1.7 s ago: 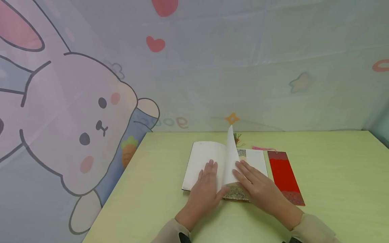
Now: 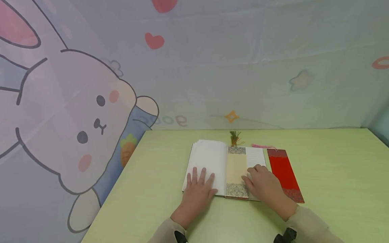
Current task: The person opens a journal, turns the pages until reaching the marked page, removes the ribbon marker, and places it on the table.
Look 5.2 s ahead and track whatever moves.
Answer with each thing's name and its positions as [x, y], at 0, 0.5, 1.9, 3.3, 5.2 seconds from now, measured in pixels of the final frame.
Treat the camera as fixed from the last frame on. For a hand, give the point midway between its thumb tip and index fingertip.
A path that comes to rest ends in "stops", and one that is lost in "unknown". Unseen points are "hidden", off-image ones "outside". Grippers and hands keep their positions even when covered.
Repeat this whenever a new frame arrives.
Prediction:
cream bookmark with patterned ends: [236, 171] [236, 171] [240, 171] [259, 169] [311, 180]
right hand: [241, 173] [240, 174] [242, 167] [261, 161] [312, 173]

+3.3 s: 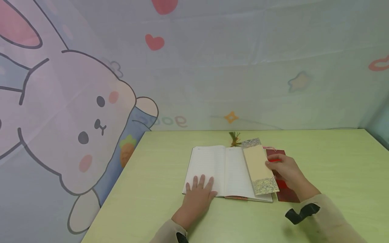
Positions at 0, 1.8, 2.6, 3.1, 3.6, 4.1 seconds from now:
cream bookmark with patterned ends: [259, 165] [309, 174] stops
right hand: [260, 158] [310, 168] [288, 170] [267, 179] [258, 191] [260, 190]

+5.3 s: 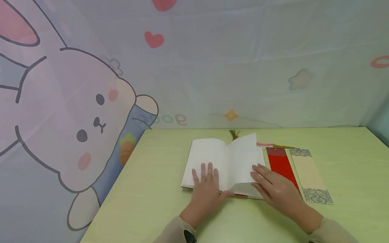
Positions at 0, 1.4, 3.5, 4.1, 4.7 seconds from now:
left hand: [221, 176] [212, 171] unknown
right hand: [247, 176] [253, 187] [250, 186] [249, 185] [245, 177]

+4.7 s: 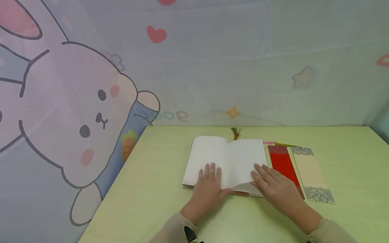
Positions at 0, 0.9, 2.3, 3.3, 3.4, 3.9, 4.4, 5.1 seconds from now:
left hand: [222, 174] [222, 166] [213, 174] [212, 174] [213, 174] [218, 174] [228, 173] [226, 167]
right hand: [247, 175] [252, 170] [253, 184] [252, 181] [251, 180] [252, 177] [247, 172] [248, 169]

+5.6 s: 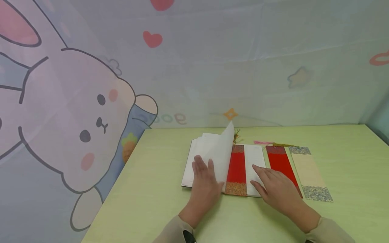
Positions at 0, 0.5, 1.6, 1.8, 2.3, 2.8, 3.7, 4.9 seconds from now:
red bookmark with orange tassel: [237, 169] [237, 169] [237, 169] [236, 169] [235, 170] [238, 168] [252, 166] [280, 158]
right hand: [248, 172] [250, 176] [243, 168] [241, 167] [240, 167] [240, 165] [253, 161] [281, 153]

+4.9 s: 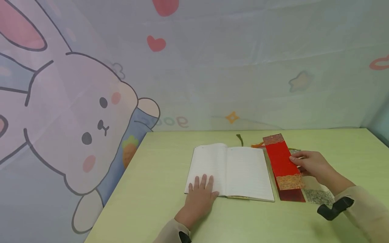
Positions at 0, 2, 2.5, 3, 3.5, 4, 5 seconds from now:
red bookmark with orange tassel: [282, 161] hidden hidden [340, 174] stops

